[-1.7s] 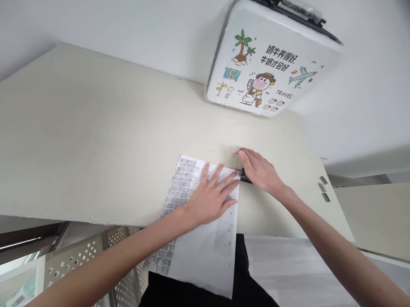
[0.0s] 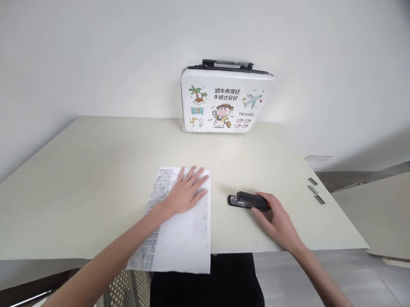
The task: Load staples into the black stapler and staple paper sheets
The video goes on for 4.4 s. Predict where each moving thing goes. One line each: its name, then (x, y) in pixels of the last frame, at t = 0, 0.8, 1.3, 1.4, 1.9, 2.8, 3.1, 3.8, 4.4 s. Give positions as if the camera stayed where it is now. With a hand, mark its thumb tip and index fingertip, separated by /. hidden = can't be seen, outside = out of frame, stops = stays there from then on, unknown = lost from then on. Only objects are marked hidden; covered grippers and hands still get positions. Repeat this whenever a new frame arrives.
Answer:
black stapler with orange button: (249, 201) (250, 200) (250, 201) (250, 202) (249, 202) (250, 200) (253, 202) (283, 219) (215, 203)
paper sheets with gray patterned edge: (177, 218) (177, 193) (172, 187) (172, 187) (172, 187) (173, 187) (182, 189) (272, 184) (274, 187)
left hand: (206, 191)/(209, 177) (168, 193)/(165, 173) (135, 183)/(133, 171) (139, 186)/(136, 172) (141, 187)/(136, 172) (146, 206)/(147, 184) (157, 210)/(159, 187) (257, 205)/(257, 182) (180, 195)/(185, 189)
right hand: (256, 208)/(255, 196) (255, 206)/(255, 198) (255, 207)/(255, 198) (255, 207)/(255, 199) (255, 207)/(255, 198) (256, 207)/(255, 199) (258, 209)/(257, 203) (289, 229)/(288, 220) (221, 209)/(222, 202)

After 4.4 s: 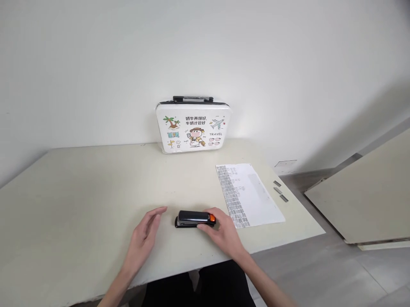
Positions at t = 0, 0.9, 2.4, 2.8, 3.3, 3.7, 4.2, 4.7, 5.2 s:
black stapler with orange button: (195, 219) (186, 215) (212, 237) (197, 209) (191, 197) stops
small strip of staples: hidden hidden hidden hidden (153, 240) (171, 240) (199, 235) (281, 199) (281, 200)
left hand: (161, 217)/(166, 210) (140, 221)/(143, 213) (188, 252)/(190, 229) (158, 230)/(162, 223) (150, 228)/(156, 220) (164, 222)/(180, 215) (184, 222)/(195, 220) (177, 221)/(179, 227) (180, 224)/(181, 228)
right hand: (200, 224)/(202, 217) (199, 212)/(194, 207) (222, 248)/(217, 237) (201, 216)/(202, 206) (197, 202)/(196, 191) (177, 249)/(173, 232) (202, 244)/(198, 231) (281, 204)/(280, 199) (273, 213)/(270, 200)

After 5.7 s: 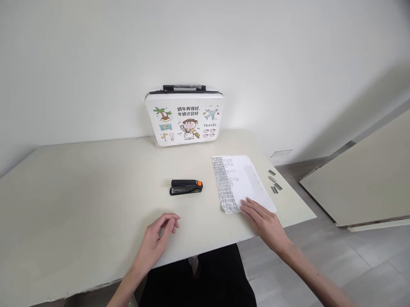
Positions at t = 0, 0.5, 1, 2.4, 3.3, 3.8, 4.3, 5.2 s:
black stapler with orange button: (186, 187) (186, 186) (135, 166) (135, 177) stops
paper sheets with gray patterned edge: (242, 184) (241, 183) (240, 182) (233, 218) (168, 202) (131, 284) (154, 299) outside
left hand: (177, 220)/(180, 223) (200, 201)/(204, 192) (150, 170)/(150, 165) (212, 211)/(206, 216) (123, 210)/(146, 191) (56, 268)/(94, 240) unknown
right hand: (245, 214)/(238, 208) (247, 212)/(240, 208) (246, 212)/(239, 210) (269, 247)/(261, 249) (245, 243)/(238, 241) (212, 223)/(201, 220) (208, 267)/(188, 296) unknown

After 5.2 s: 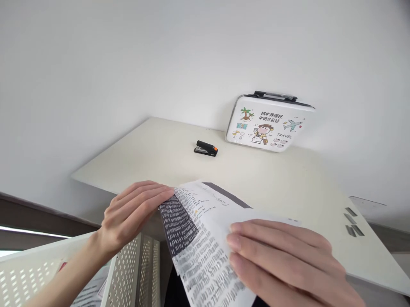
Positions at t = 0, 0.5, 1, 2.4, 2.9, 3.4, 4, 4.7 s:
paper sheets with gray patterned edge: (215, 239) (181, 243) (180, 232) outside outside outside outside outside
left hand: (161, 202)/(176, 196) (125, 212)/(136, 208) (138, 217)/(147, 213) outside outside unknown

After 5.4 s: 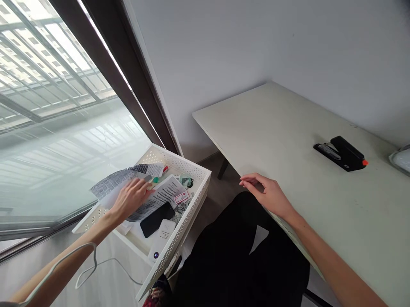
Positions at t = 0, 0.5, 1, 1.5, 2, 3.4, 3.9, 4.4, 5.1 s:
paper sheets with gray patterned edge: (120, 188) (139, 166) (142, 169) (133, 179) (143, 187) (143, 187) (143, 187) (143, 187) hidden
paper sheets with black text on gray: (156, 203) (156, 203) (156, 203) (156, 203) (156, 203) hidden (273, 180) (376, 261) (378, 226)
left hand: (151, 187)/(152, 186) (132, 148)/(129, 155) (136, 149)/(131, 152) (128, 154)/(126, 152) (143, 170)/(146, 164) unknown
right hand: (245, 182)/(241, 182) (246, 182)/(241, 182) (246, 181)/(241, 182) (247, 182)/(241, 181) (246, 182)/(242, 181) (251, 182)/(248, 166) (304, 181)/(282, 173) outside outside

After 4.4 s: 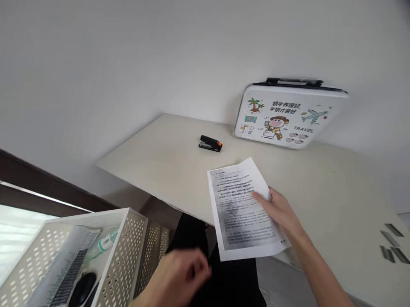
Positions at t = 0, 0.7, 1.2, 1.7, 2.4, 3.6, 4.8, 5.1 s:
black stapler with orange button: (211, 143) (211, 143) (211, 143) (211, 143) (209, 139) (209, 138) (216, 148) (191, 144)
paper sheets with black text on gray: (243, 210) (239, 186) stops
left hand: (211, 249)/(209, 258) (223, 166)/(223, 162) (201, 248)/(214, 225) (173, 171)/(175, 170) (209, 141)/(208, 131) (212, 139)/(210, 137) (237, 190)/(240, 173) (233, 190)/(237, 171)
right hand: (252, 192)/(254, 193) (258, 194)/(258, 182) (258, 193)/(258, 181) (258, 193)/(258, 182) (260, 191)/(260, 181) (262, 190)/(261, 181) (216, 155)/(218, 151) (190, 148)/(193, 145)

